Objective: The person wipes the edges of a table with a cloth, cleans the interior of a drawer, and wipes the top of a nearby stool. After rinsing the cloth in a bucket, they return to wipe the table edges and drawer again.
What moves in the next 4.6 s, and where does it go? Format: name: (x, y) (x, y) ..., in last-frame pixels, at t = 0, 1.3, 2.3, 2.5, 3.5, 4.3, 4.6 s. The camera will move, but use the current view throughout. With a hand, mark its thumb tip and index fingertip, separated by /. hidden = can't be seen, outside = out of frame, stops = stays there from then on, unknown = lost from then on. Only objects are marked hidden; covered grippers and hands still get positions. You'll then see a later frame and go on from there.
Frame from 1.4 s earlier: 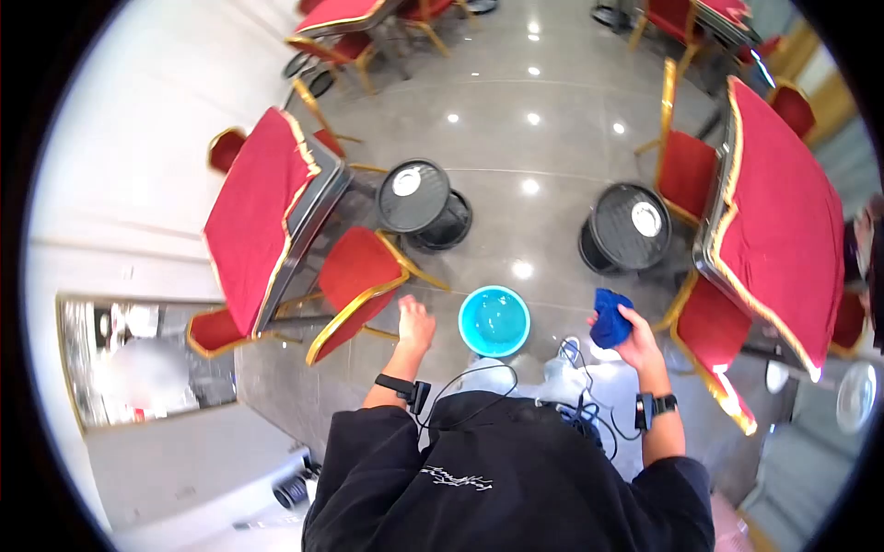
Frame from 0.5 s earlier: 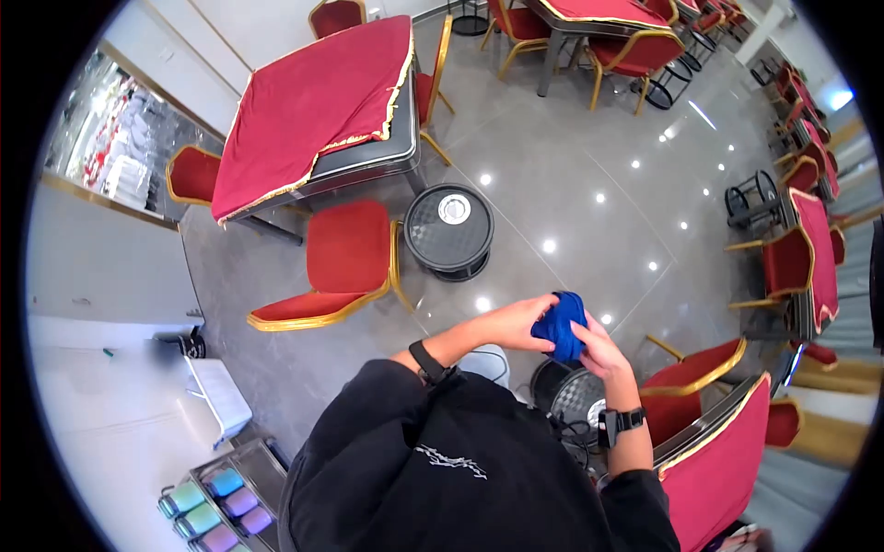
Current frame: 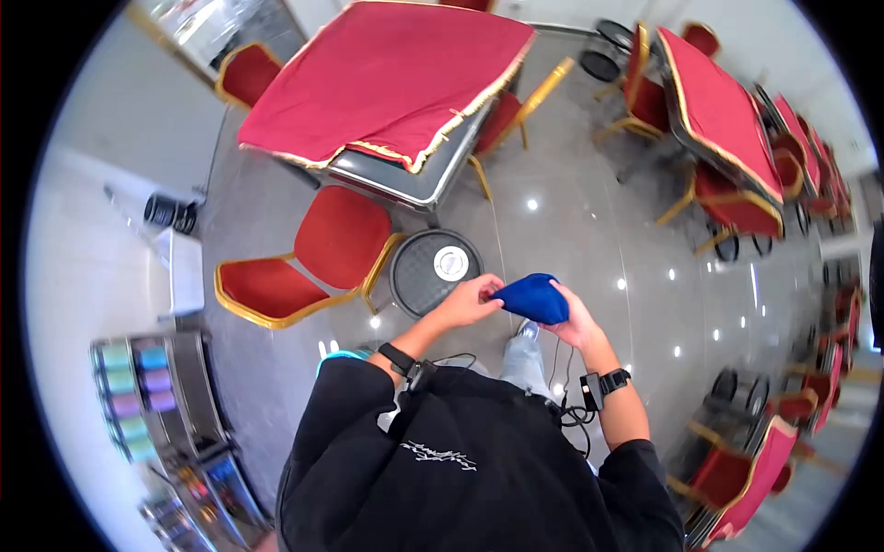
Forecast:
blue cleaning cloth: (533, 298) (474, 74) (504, 42) (510, 40) (504, 22) (438, 3) (386, 5)
red tablecloth with gold fringe: (387, 80) (388, 99) (403, 81) (403, 75) (412, 62) (389, 62) (386, 64)
left hand: (499, 304)/(501, 292) (365, 149)/(365, 154) (473, 72)/(463, 66) (467, 72)/(465, 74) (522, 25)/(512, 21) (516, 32)/(509, 33) (510, 23)/(505, 27)
right hand: (555, 282)/(540, 283) (489, 79)/(480, 69) (515, 51)/(509, 45) (519, 43)/(514, 38) (503, 19)/(505, 28) (442, 6)/outside (383, 3)/(383, 6)

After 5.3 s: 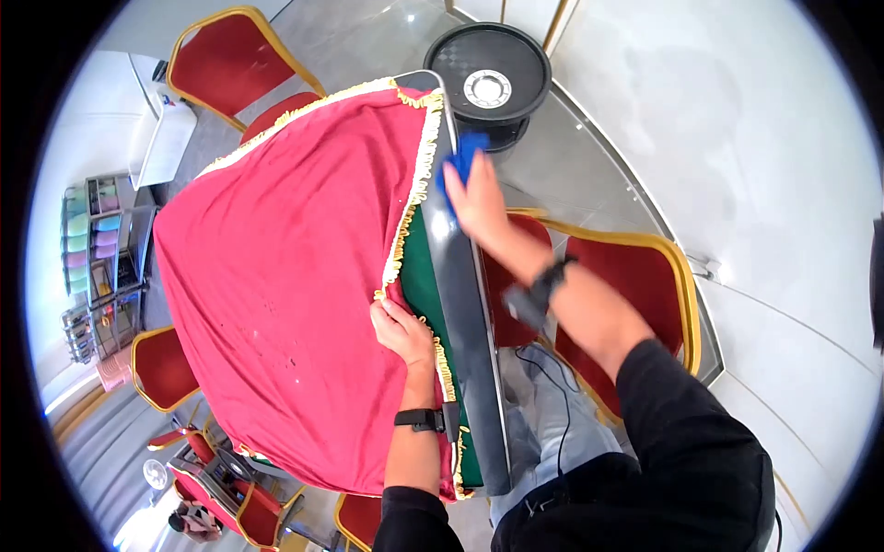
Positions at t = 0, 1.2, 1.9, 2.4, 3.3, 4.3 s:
blue cleaning cloth: (461, 166) (466, 351) (493, 205) (533, 396) (457, 162) (568, 247)
red tablecloth with gold fringe: (304, 297) (306, 314) (317, 344) (327, 383) (324, 329) (324, 329)
left hand: (385, 299)/(390, 305) (386, 298)/(388, 297) (475, 477)/(460, 476) (486, 497)/(483, 496) (558, 392)/(552, 387) (493, 340)/(496, 323)
right hand: (446, 169)/(470, 151) (482, 391)/(454, 373) (473, 176)/(475, 186) (508, 378)/(513, 373) (460, 138)/(443, 151) (562, 236)/(545, 238)

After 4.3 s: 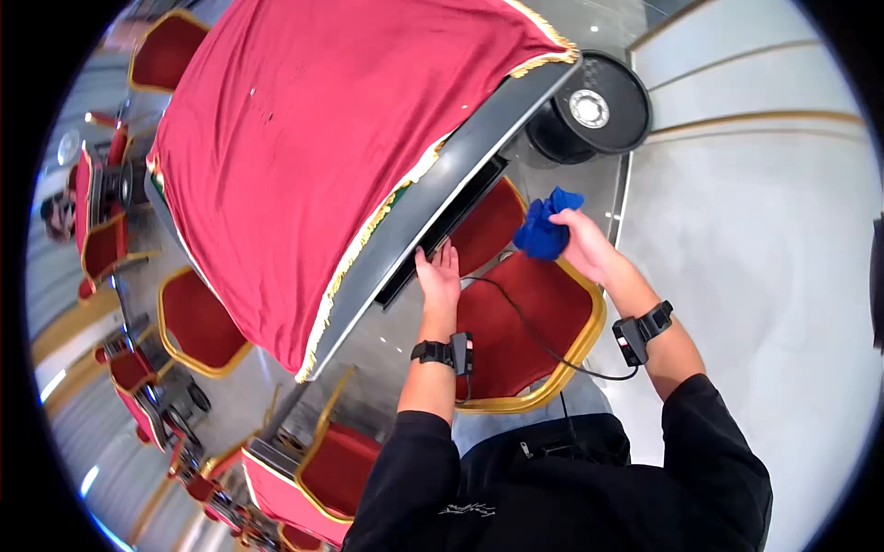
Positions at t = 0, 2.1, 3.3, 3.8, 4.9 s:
blue cleaning cloth: (547, 225) (437, 254) (568, 78) (342, 382) (236, 300)
left hand: (419, 248)/(431, 240) (387, 292)/(386, 288) (323, 335)/(317, 335) (360, 405)/(332, 372) (232, 311)/(243, 298)
right hand: (553, 213)/(538, 205) (437, 243)/(440, 225) (576, 83)/(570, 57) (329, 378)/(337, 357) (225, 306)/(210, 290)

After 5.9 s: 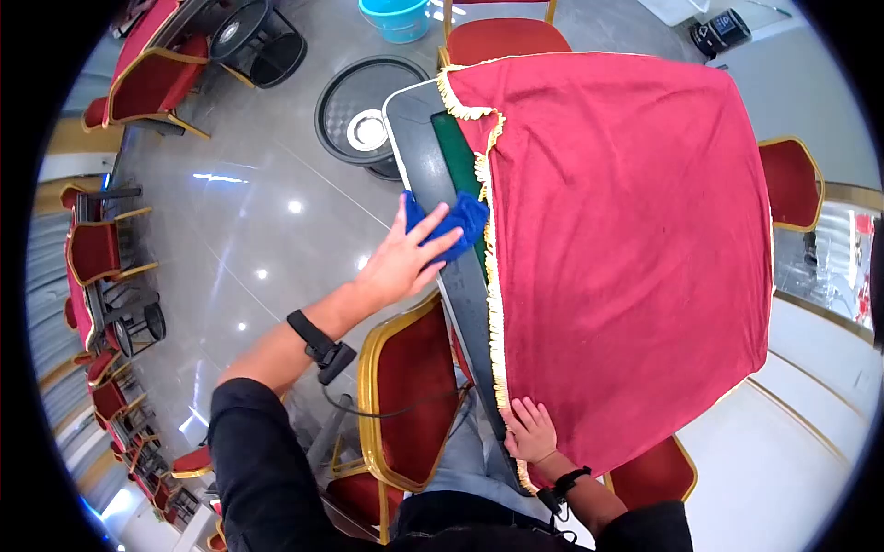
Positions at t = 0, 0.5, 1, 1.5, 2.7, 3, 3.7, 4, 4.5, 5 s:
blue cleaning cloth: (449, 225) (256, 220) (261, 493) (168, 467) (235, 231) (287, 203) (427, 324) (453, 398) (464, 379) (431, 457)
red chair with gold frame: (412, 386) (412, 386) (423, 449) (419, 435) (378, 424) stops
long black drawer tray: hidden hidden hidden hidden hidden hidden (465, 376) (467, 375) (458, 356) (435, 402)
left hand: (437, 261)/(461, 237) (256, 196)/(258, 191) (238, 488)/(241, 479) (147, 458)/(149, 448) (234, 233)/(247, 209) (290, 207)/(306, 192) (428, 327)/(436, 296) (431, 331)/(454, 321) (427, 315)/(450, 317) (400, 356)/(412, 367)
right hand: (509, 431)/(502, 410) (513, 433)/(505, 411) (398, 488)/(415, 448) (369, 467)/(393, 466) (474, 374)/(470, 349) (467, 356)/(468, 349) (401, 339)/(434, 348) (436, 401)/(456, 413) (454, 373)/(482, 383) (435, 469)/(442, 456)

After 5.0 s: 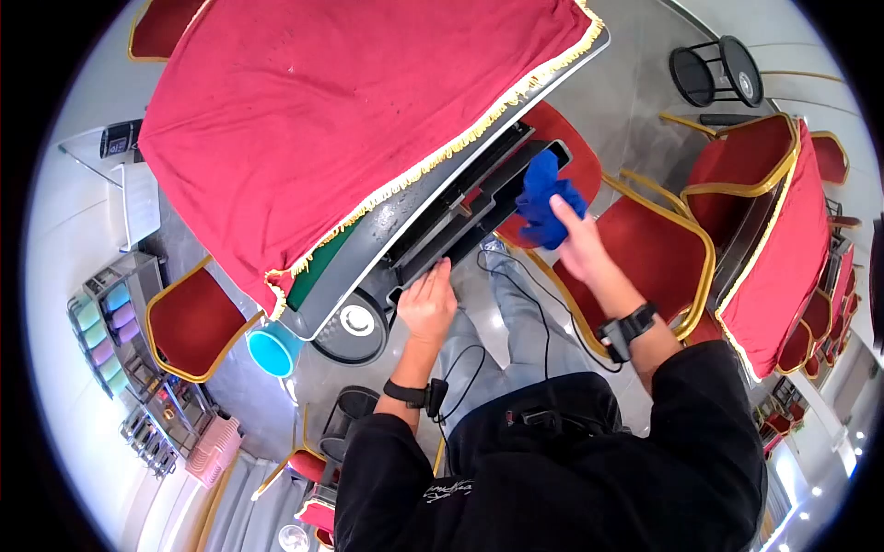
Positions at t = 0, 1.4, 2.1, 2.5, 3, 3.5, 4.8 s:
blue cleaning cloth: (547, 201) (698, 282) (482, 297) (434, 347) (446, 368) (441, 357) (338, 473)
long black drawer tray: (477, 221) (451, 359) (350, 429) (342, 459) (313, 411) (307, 415) (297, 485)
left hand: (439, 273)/(444, 260) (422, 458)/(430, 308) (360, 449)/(338, 424) (347, 460)/(344, 451) (336, 418)/(302, 414) (332, 420)/(300, 417) (318, 514)/(285, 471)
right hand: (557, 195)/(548, 185) (746, 289)/(694, 230) (485, 297)/(482, 279) (430, 340)/(431, 331) (447, 364)/(448, 356) (453, 370)/(459, 353) (348, 497)/(318, 442)

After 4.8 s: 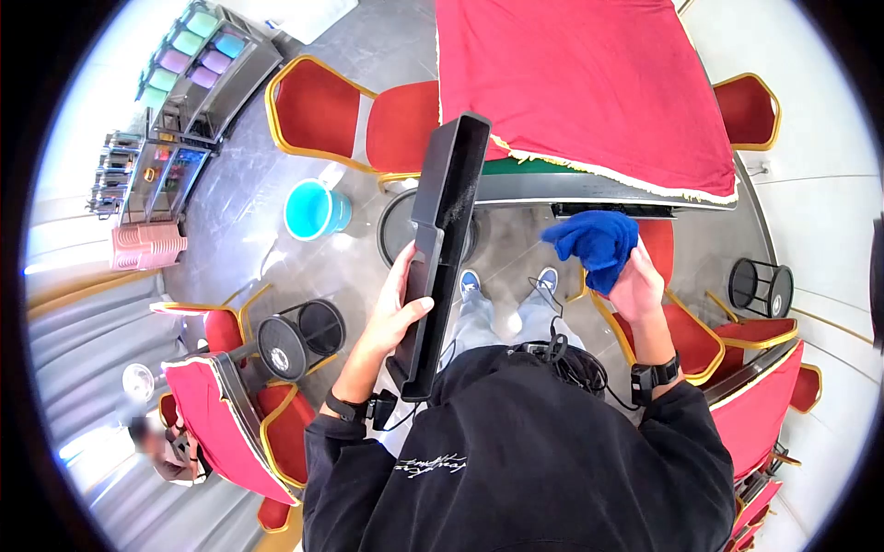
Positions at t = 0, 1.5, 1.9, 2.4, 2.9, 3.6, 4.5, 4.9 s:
blue cleaning cloth: (594, 244) (567, 204) (529, 202) (553, 203) (529, 206) (439, 269) (370, 272) (319, 278)
long black drawer tray: (439, 255) (487, 266) (472, 259) (426, 254) (429, 250) (427, 264) (270, 316) (241, 326)
left hand: (431, 301)/(414, 241) (491, 301)/(468, 247) (477, 281)/(464, 244) (424, 260)/(420, 247) (412, 260)/(421, 238) (423, 260)/(432, 236) (264, 314)/(264, 306) (228, 343)/(249, 316)
right hand: (633, 248)/(603, 213) (511, 262)/(509, 247) (496, 242)/(498, 239) (579, 176)/(557, 176) (566, 181)/(538, 172) (444, 326)/(451, 299) (378, 249)/(376, 252) (341, 259)/(324, 261)

